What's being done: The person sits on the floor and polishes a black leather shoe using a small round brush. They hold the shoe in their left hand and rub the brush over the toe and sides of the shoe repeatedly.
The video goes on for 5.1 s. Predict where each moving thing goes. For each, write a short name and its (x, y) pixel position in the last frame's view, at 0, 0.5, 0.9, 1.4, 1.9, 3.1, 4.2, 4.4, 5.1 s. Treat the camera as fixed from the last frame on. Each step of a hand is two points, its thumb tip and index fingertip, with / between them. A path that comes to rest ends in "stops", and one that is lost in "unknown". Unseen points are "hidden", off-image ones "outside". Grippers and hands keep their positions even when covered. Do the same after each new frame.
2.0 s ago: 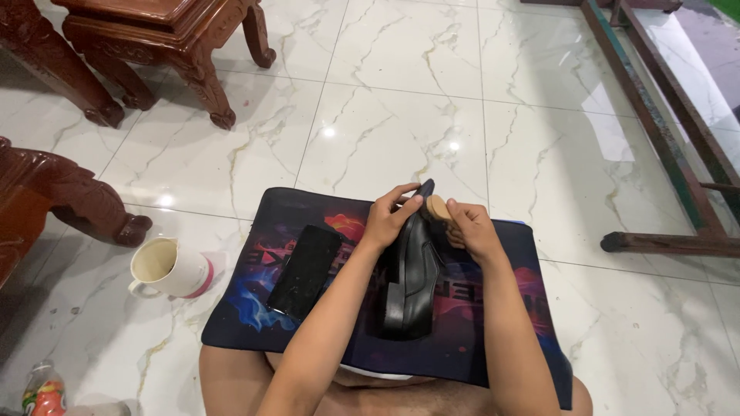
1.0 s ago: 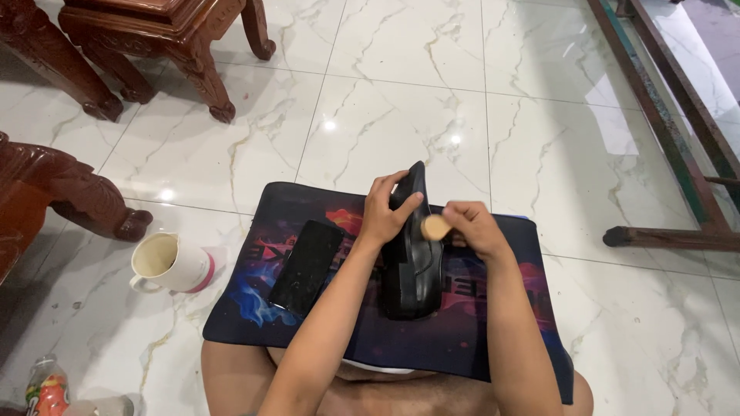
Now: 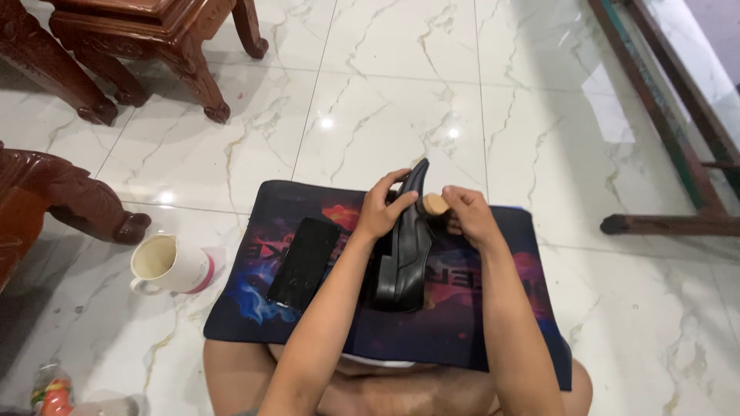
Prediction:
black leather shoe: (406, 240) (405, 241) (398, 229) (397, 218) (394, 219) (407, 231) (409, 246) stops
small wooden shoe brush: (436, 205) (434, 210) (431, 210) (430, 203) (428, 203) (438, 189) (440, 198) stops
left hand: (418, 193)/(410, 169) (417, 191)/(413, 170) (397, 183)/(410, 166) (378, 181)/(388, 159) (383, 183)/(396, 156) (415, 201)/(420, 180) (418, 196)/(422, 168) (418, 196)/(420, 170) (411, 193)/(418, 172)
right hand: (446, 187)/(448, 206) (441, 194)/(445, 216) (439, 204)/(443, 220) (440, 201)/(444, 224) (435, 203)/(448, 226) (449, 189)/(450, 208) (454, 190)/(451, 208) (454, 191)/(453, 209) (451, 195)/(451, 216)

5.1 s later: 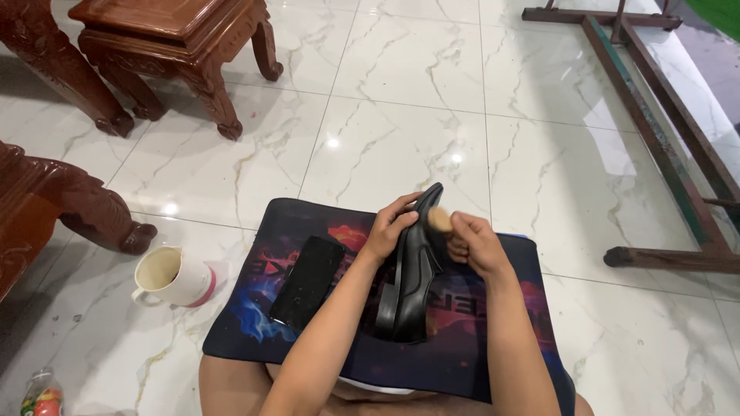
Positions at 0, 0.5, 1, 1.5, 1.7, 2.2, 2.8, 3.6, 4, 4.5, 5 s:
black leather shoe: (410, 266) (411, 265) (411, 264) (411, 263) (411, 265) (410, 263) (402, 253) stops
small wooden shoe brush: (441, 220) (441, 219) (437, 236) (435, 233) (445, 212) (441, 213) (431, 222) (434, 219) (434, 217) (440, 211) (435, 219)
left hand: (416, 214)/(423, 194) (418, 212)/(418, 196) (418, 211)/(418, 198) (417, 212)/(416, 198) (421, 218)/(419, 199) (419, 214)/(420, 199) (408, 211)/(417, 198) (406, 205)/(419, 196) stops

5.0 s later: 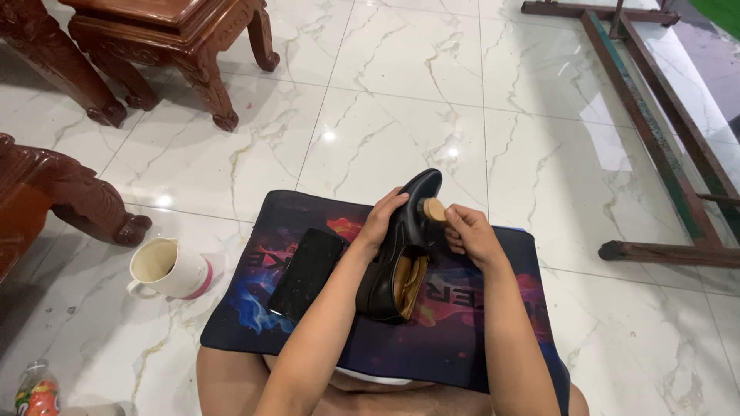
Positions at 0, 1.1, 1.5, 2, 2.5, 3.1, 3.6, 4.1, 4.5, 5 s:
left hand: (406, 196)/(419, 192) (410, 200)/(419, 194) (411, 198)/(419, 191) (409, 198)/(417, 192) (410, 198)/(417, 192) (411, 198)/(416, 193) (416, 204)/(422, 192) (414, 209)/(420, 186) (392, 207)/(401, 175) (392, 212)/(408, 179)

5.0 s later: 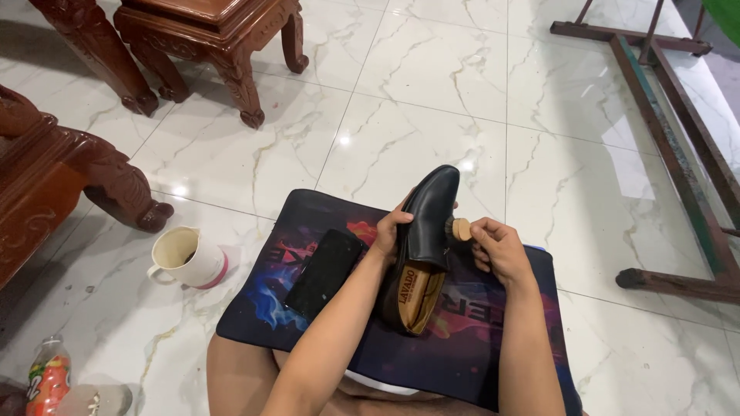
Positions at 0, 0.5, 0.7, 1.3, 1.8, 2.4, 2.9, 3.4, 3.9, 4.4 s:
black leather shoe: (421, 248) (427, 253) (430, 265) (427, 258) (414, 246) (414, 246) (422, 257) (423, 258) (426, 261) (428, 265)
left hand: (421, 219)/(438, 189) (434, 223)/(442, 186) (451, 233)/(454, 196) (441, 226)/(444, 191) (419, 216)/(432, 187) (407, 211)/(433, 191) (438, 225)/(449, 202) (435, 225)/(444, 198) (437, 230)/(446, 204) (446, 232)/(453, 207)
right hand: (474, 226)/(470, 235) (474, 223)/(471, 232) (472, 224)/(469, 238) (468, 225)/(467, 244) (465, 230)/(472, 248) (465, 231)/(473, 249) (474, 232)/(483, 251) (478, 233)/(487, 252) (475, 234)/(483, 253) (469, 231)/(472, 253)

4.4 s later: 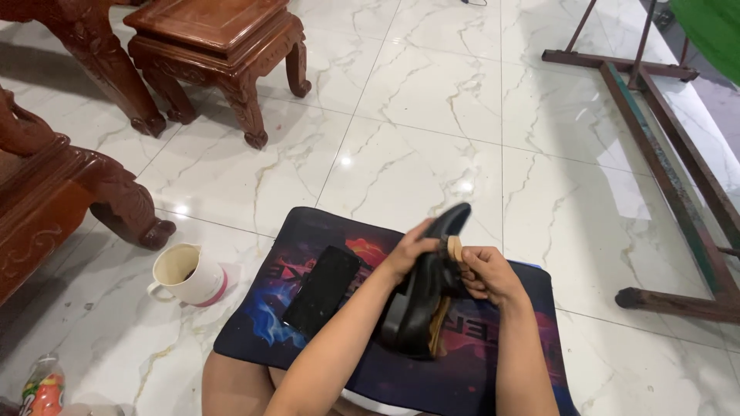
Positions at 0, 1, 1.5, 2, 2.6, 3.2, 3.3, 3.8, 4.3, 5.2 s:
black leather shoe: (424, 282) (418, 266) (424, 276) (426, 278) (429, 284) (431, 286) stops
small wooden shoe brush: (454, 250) (455, 247) (462, 241) (468, 233) (480, 221) (471, 230) (466, 241) (470, 228) (473, 229) (471, 236)
left hand: (441, 249)/(448, 225) (426, 231)/(441, 208) (425, 245)/(442, 214) (431, 250)/(449, 219) (447, 253)/(453, 216) (453, 250)/(454, 214) (453, 249)/(452, 208) (455, 248)/(456, 209) stops
right hand: (464, 248)/(468, 270) (469, 246)/(475, 267) (476, 240)/(476, 252) (482, 235)/(481, 252) (494, 227)/(488, 250) (484, 233)/(484, 258) (478, 236)/(480, 261) (483, 229)/(470, 253) (491, 231)/(476, 232) (486, 234)/(474, 242)

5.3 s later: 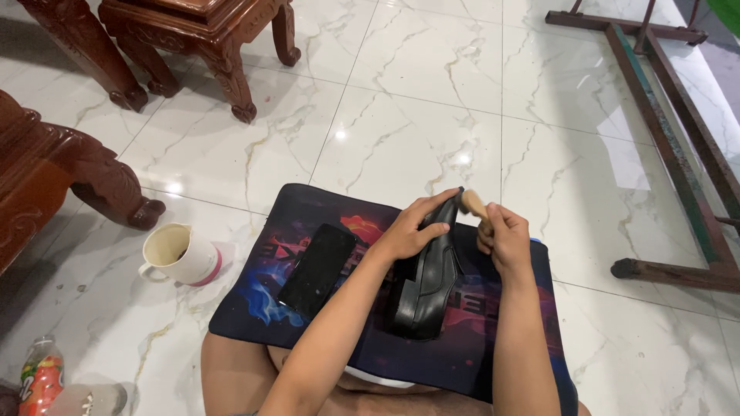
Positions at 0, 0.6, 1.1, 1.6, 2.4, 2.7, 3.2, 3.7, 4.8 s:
black leather shoe: (429, 267) (426, 271) (424, 268) (425, 268) (416, 255) stops
small wooden shoe brush: (475, 206) (480, 198) (474, 201) (476, 199) (470, 208) (468, 210) (455, 225) (455, 232) (459, 236)
left hand: (452, 226)/(457, 187) (448, 229)/(452, 192) (445, 227)/(450, 188) (444, 226)/(448, 188) (423, 217)/(440, 183) (436, 223)/(435, 184) (422, 215)/(427, 182) (423, 221)/(429, 185) (422, 224)/(430, 189)
right hand: (494, 204)/(478, 213) (494, 206)/(474, 217) (483, 209)/(470, 221) (487, 207)/(469, 218) (483, 209)/(462, 220) (478, 210)/(463, 219) (459, 228)/(462, 209) (455, 237)/(463, 211) (458, 241)/(462, 215)

